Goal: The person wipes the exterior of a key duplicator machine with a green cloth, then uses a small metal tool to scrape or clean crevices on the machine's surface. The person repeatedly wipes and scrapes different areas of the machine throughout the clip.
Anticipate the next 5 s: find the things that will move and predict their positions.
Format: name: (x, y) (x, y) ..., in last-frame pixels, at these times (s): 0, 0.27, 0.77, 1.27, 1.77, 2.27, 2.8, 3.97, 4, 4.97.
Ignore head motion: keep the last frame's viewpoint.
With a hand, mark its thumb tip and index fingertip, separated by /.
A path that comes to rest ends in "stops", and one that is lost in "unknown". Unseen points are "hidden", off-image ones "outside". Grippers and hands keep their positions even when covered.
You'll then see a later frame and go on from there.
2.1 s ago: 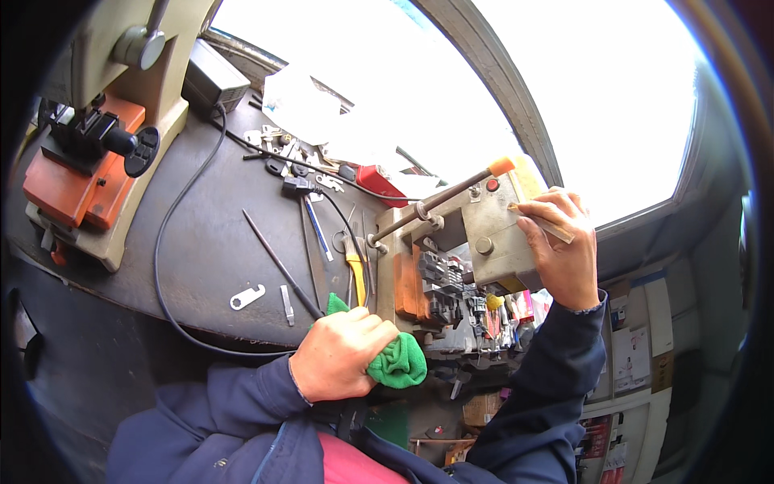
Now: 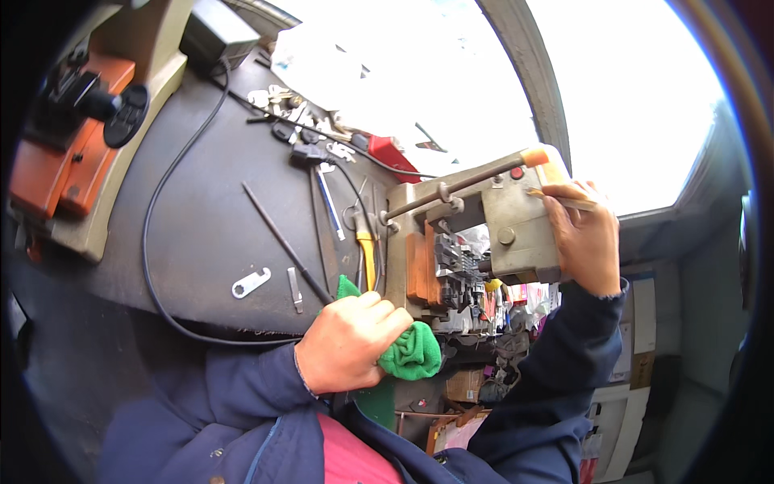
thin flat metal blade: (562, 200) (592, 220) (576, 191) (590, 217) (591, 215) (581, 197) (584, 159) (588, 168) stops
right hand: (553, 199)/(551, 191) (574, 213)/(571, 205) (568, 190)/(564, 182) (578, 213)/(577, 204) (576, 212)/(576, 203) (575, 197)/(578, 197) (561, 161)/(560, 165) (566, 169)/(563, 173) stops

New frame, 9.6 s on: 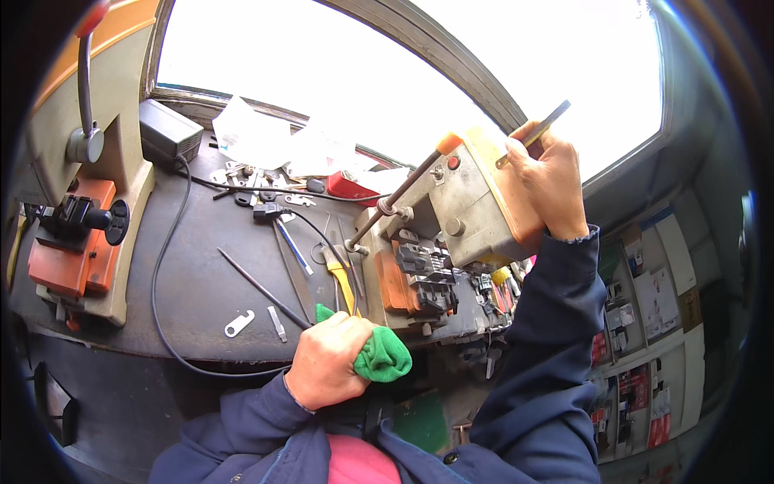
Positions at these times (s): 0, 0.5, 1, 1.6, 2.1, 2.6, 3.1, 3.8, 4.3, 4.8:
green cloth: (381, 353) (381, 354) (381, 353) (479, 168) (494, 76) (512, 104) (491, 93) (467, 96) (528, 181) (506, 337)
thin flat metal blade: (533, 133) (532, 133) (533, 136) (585, 202) (591, 214) (589, 208) (587, 206) (589, 211) (590, 209) (583, 199)
left hand: (376, 358)/(378, 338) (374, 359)/(377, 339) (376, 357)/(376, 339) (504, 186)/(491, 148) (504, 90)/(485, 58) (516, 129)/(501, 101) (490, 104)/(475, 80) (468, 116)/(456, 88) (507, 194)/(521, 154) (469, 334)/(518, 312)
right hand: (508, 140)/(508, 144) (506, 142)/(506, 147) (511, 141)/(510, 143) (581, 185)/(572, 181) (594, 204)/(591, 197) (591, 201)/(589, 193) (590, 201)/(588, 192) (591, 200)/(588, 194) (591, 197)/(585, 195) (566, 188)/(560, 190)

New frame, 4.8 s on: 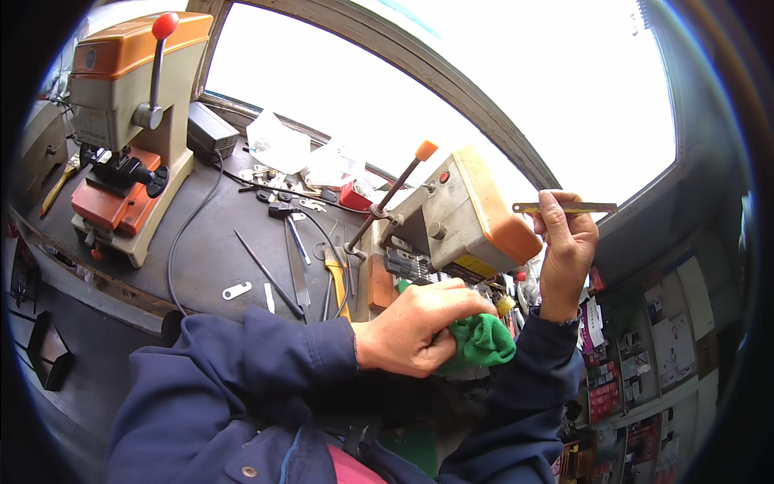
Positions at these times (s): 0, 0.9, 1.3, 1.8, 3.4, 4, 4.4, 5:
green cloth: (478, 339) (426, 362) (413, 371) (415, 355) stops
thin flat metal blade: (565, 207) (548, 182) stops
left hand: (441, 333)/(491, 313) (424, 386)/(427, 345) (407, 389)/(413, 357) (415, 375)/(413, 342) stops
right hand: (546, 196)/(541, 199) (524, 189)/(522, 188) stops

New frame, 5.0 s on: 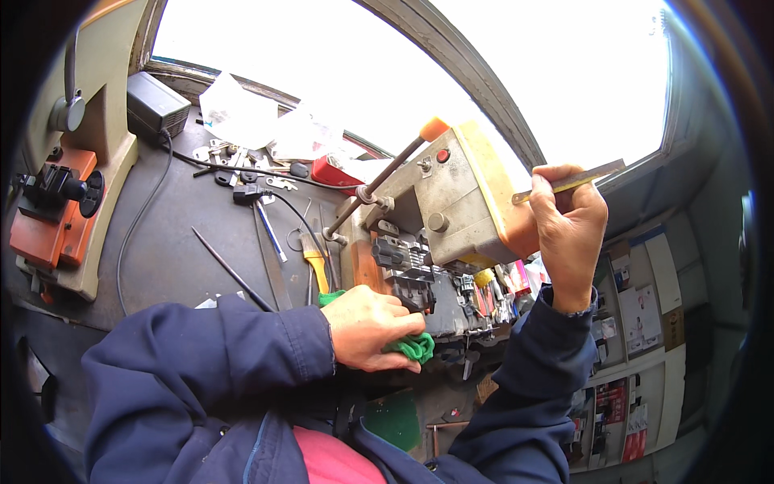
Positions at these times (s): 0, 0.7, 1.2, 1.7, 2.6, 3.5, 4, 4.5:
thin flat metal blade: (567, 181) (567, 180) (573, 182) (559, 173) (555, 172) (546, 172) (547, 178) (542, 172)
right hand: (536, 182)/(534, 176) (536, 182)/(536, 175) (536, 182)/(536, 175) (524, 173)/(523, 167) (517, 179)/(522, 169) (514, 179)/(514, 177) stops

